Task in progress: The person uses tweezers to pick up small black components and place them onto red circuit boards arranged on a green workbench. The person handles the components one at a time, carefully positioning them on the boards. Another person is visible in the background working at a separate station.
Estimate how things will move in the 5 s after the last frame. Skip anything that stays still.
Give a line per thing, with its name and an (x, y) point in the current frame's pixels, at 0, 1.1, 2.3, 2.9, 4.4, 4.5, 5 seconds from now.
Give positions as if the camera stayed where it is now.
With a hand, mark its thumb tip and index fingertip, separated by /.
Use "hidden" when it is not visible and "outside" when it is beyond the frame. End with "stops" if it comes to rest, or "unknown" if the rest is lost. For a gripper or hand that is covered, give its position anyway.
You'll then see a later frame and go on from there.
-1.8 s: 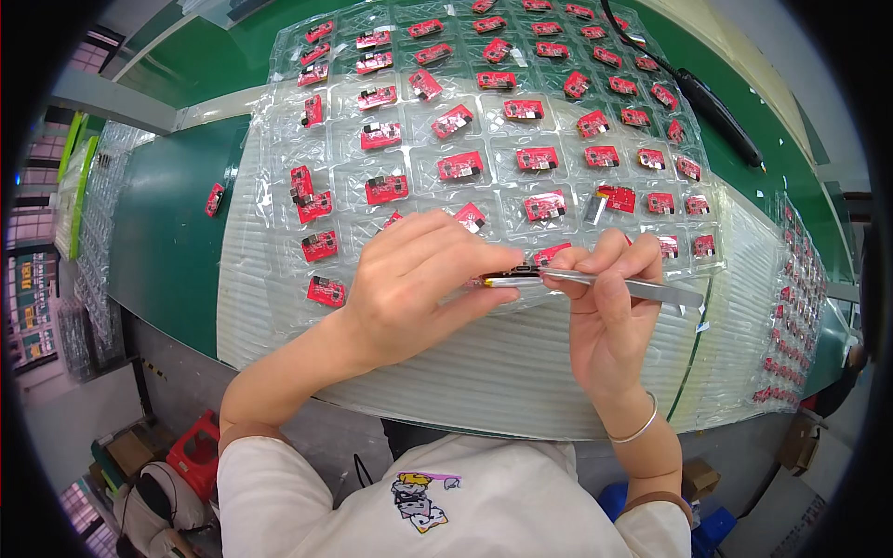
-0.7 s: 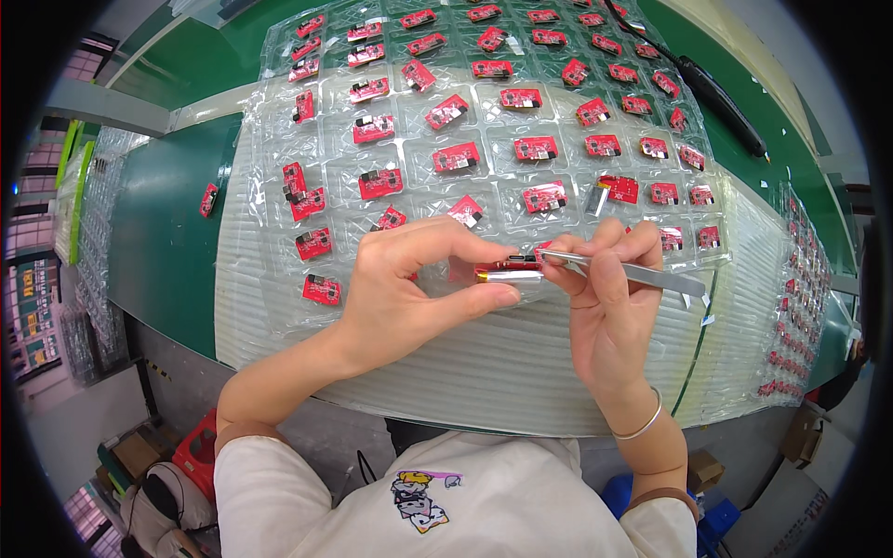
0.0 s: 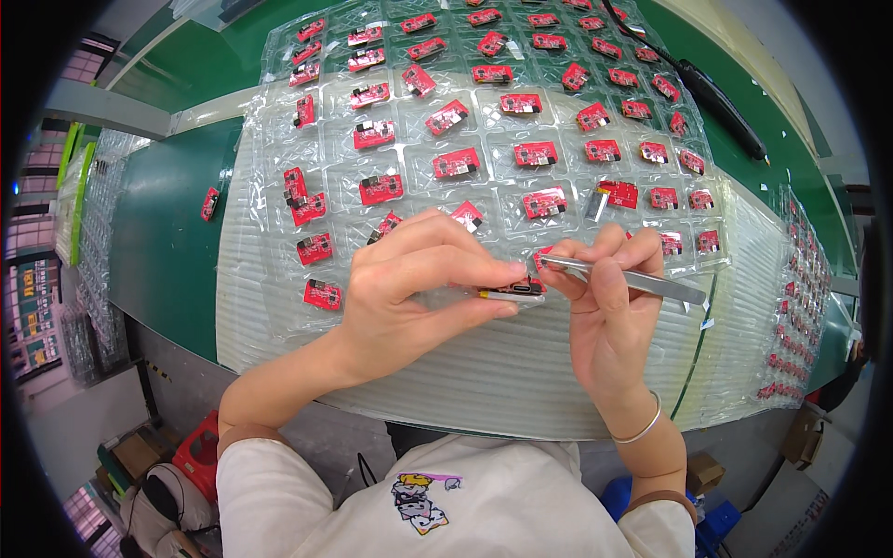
metal tweezers: (624, 276) (623, 275) (631, 285) (628, 309) (622, 301) (621, 302) (621, 308)
red circuit board: (511, 289) (405, 5) stops
red circuit board: (366, 35) (361, 34) (497, 262) stops
left hand: (499, 313)/(508, 274) (357, 46)/(363, 27) (483, 294)/(473, 267) (476, 298)/(481, 290) (477, 287)/(482, 289) stops
right hand: (599, 263)/(615, 261) (586, 257)/(600, 258) (624, 278)/(631, 271) (576, 308)/(617, 290) (561, 291)/(606, 287) (559, 289)/(604, 286) (549, 296)/(601, 292)

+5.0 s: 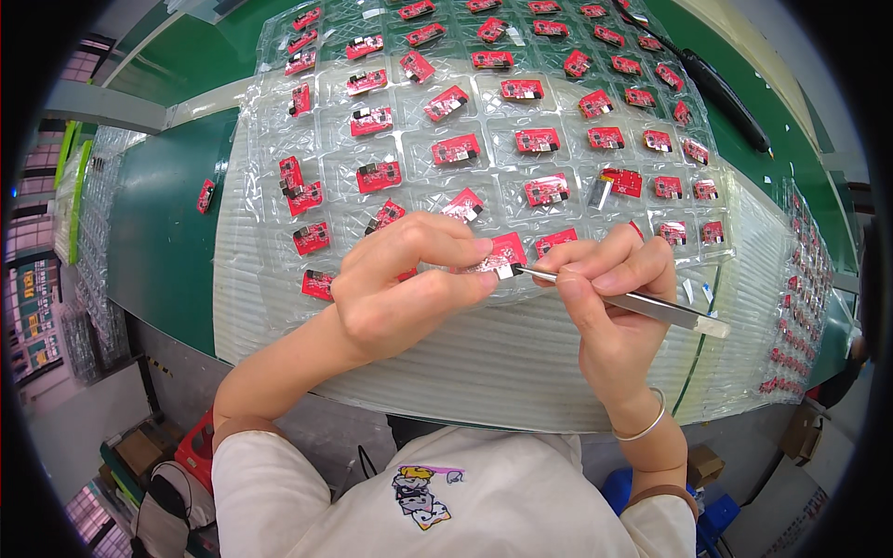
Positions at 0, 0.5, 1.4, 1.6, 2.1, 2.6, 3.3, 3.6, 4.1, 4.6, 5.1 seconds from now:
metal tweezers: (627, 299) (641, 280) (623, 322) (623, 322) (628, 317) (631, 319) (644, 299) (631, 303) (636, 294) (644, 299) (634, 296)
red circuit board: (498, 257) (498, 261) (490, 271) (491, 272) (490, 268) (492, 268) (455, 192) (345, 16) (351, 19) (359, 22) (359, 22)
red circuit board: (364, 46) (364, 46) (364, 46) (364, 46) (364, 46) (364, 46) (364, 46) (364, 46) (360, 43) (491, 245) (501, 273)
left hand: (483, 280)/(479, 273) (494, 273)/(508, 249) (494, 284)/(505, 249) (494, 284)/(505, 249) (491, 282)/(502, 252) (493, 286)/(504, 250) (465, 214)/(474, 182) (345, 26)/(344, 13) (362, 49)/(368, 28) (480, 264)/(482, 232) (484, 295)/(487, 276)
right hand: (553, 286)/(606, 282) (586, 265)/(631, 258) (545, 300)/(604, 302) (548, 297)/(600, 299) (555, 293)/(612, 298) (558, 295)/(616, 301) (589, 275)/(635, 278) (567, 284)/(614, 283) (569, 276)/(613, 272) (583, 293)/(631, 282) (576, 296)/(625, 279)

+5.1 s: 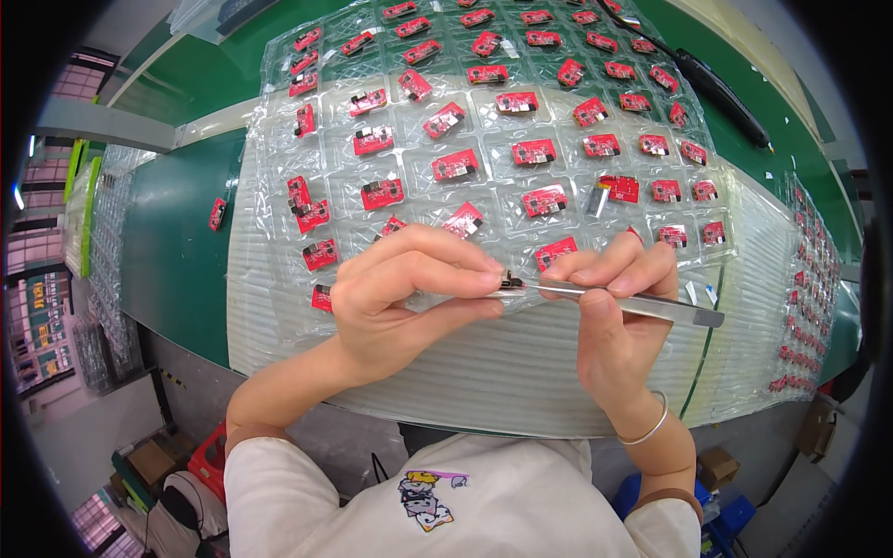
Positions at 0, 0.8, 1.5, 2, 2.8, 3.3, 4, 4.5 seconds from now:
metal tweezers: (628, 301) (617, 313) (613, 303) (618, 301) (614, 307) (624, 319) (628, 323) (631, 295)
red circuit board: (498, 283) (490, 281) (489, 274) (491, 277) (491, 277) (490, 272) (476, 276) (334, 19)
left hand: (484, 305)/(484, 287) (474, 309)/(482, 301) (473, 293)/(486, 285) (478, 295)/(478, 288) (479, 290)/(477, 292) (488, 285)/(495, 269) (483, 278)/(488, 249) (347, 21)/(340, 11)
right hand: (571, 303)/(618, 285) (552, 310)/(605, 295) (549, 321)/(599, 309) (556, 292)/(603, 285) (549, 296)/(599, 292) (557, 307)/(615, 302) (563, 309)/(618, 305) (575, 280)/(621, 275)

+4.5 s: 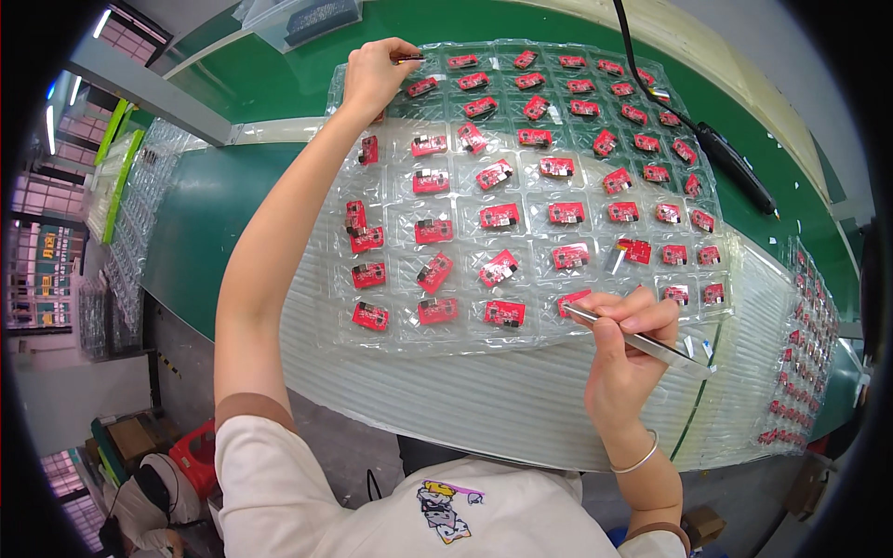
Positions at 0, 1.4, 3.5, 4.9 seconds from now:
red circuit board: (409, 59) (428, 72) stops
red circuit board: (428, 144) (533, 305) (530, 308) (491, 212)
left hand: (418, 62)/(412, 50) (517, 316)/(523, 311) (516, 323)/(515, 321) (485, 221)/(485, 203)
right hand: (593, 323)/(630, 322) (578, 337)/(620, 331) (576, 327)/(614, 328) (595, 323)/(632, 324)

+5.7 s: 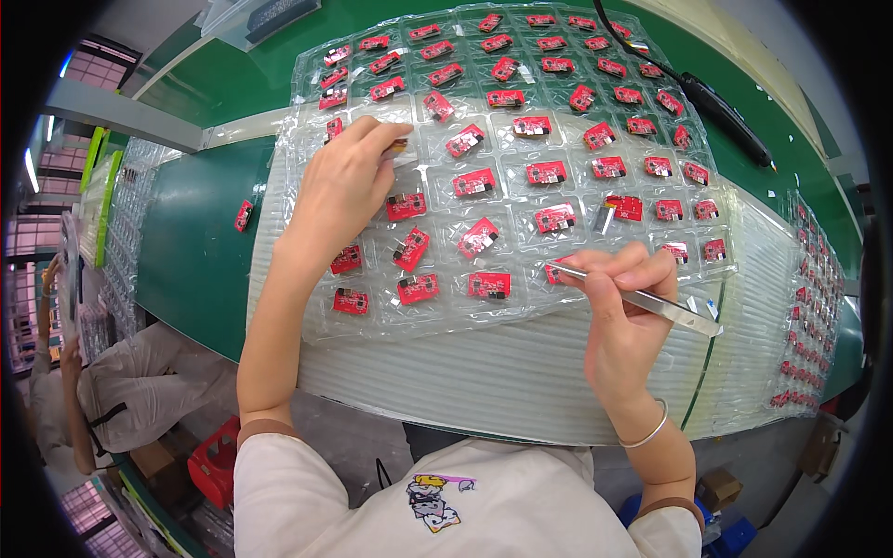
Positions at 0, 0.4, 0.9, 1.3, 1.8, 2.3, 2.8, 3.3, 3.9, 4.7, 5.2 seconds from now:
metal tweezers: (638, 297) (631, 312) (619, 311) (614, 307) (629, 304) (617, 304) (618, 302) (618, 304) (617, 302) (631, 292) (627, 290)
red circuit board: (395, 145) (507, 264) (508, 278) (507, 285) (508, 280) (509, 281) (508, 282) (509, 284) (509, 281) (422, 171) (389, 120)
left hand: (393, 163)/(405, 138) (487, 274)/(494, 264) (489, 298)/(493, 292) (491, 299)/(493, 295) (493, 296)/(490, 292) (493, 298)/(494, 296) (494, 297)/(490, 296) (495, 303)/(493, 294) (499, 293)/(511, 281) (416, 181)/(424, 160) (399, 194)/(409, 169)
right hand: (582, 281)/(621, 281) (574, 304)/(620, 295) (557, 304)/(602, 295) (562, 303)/(603, 299) (575, 305)/(620, 301) (567, 290)/(607, 291) (566, 291)/(610, 288) (561, 298)/(607, 293) (557, 297)/(602, 292) (575, 281)/(611, 274) (571, 275)/(606, 272)

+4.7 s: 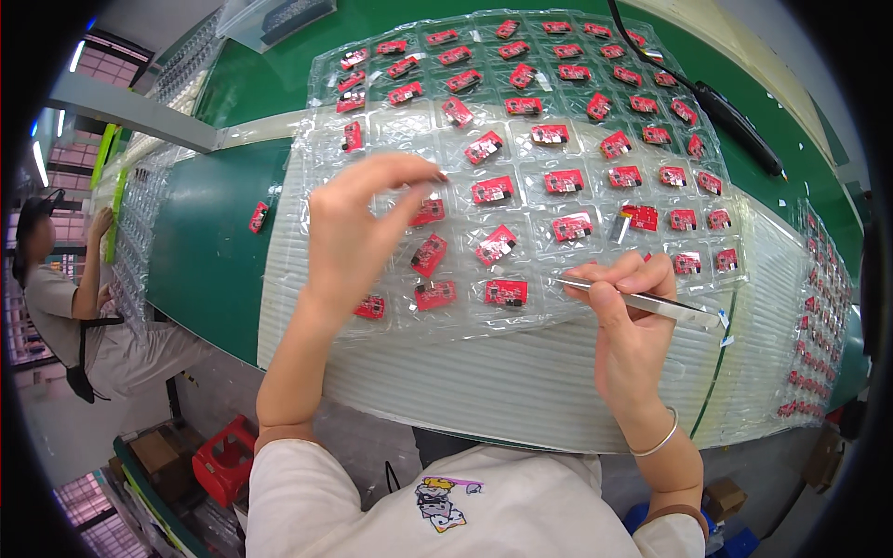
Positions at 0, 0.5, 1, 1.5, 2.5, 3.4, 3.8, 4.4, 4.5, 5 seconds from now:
metal tweezers: (643, 303) (639, 300) (634, 294) (637, 290) (632, 278) (637, 336) (620, 330) (627, 319) (625, 324) (642, 345)
red circuit board: (434, 180) (400, 127) stops
red circuit board: (426, 211) (421, 209) (469, 217) (480, 240) (548, 294) (511, 283) (507, 293) (515, 295) stops
left hand: (428, 190)/(436, 169) (410, 202)/(420, 178) (470, 233)/(479, 205) (508, 263)/(486, 232) (542, 311)/(545, 284) (506, 295)/(508, 283) (501, 315)/(504, 306) (499, 317)/(510, 311) (500, 317)/(507, 315) (497, 314)/(498, 318)
right hand: (588, 291)/(624, 284) (584, 285)/(619, 283) (591, 280)/(619, 280) (606, 270)/(620, 273) (614, 265)/(632, 268) (576, 324)/(620, 318) (564, 321)/(604, 314) (573, 313)/(611, 310) (575, 319)/(614, 317) (576, 341)/(627, 335)

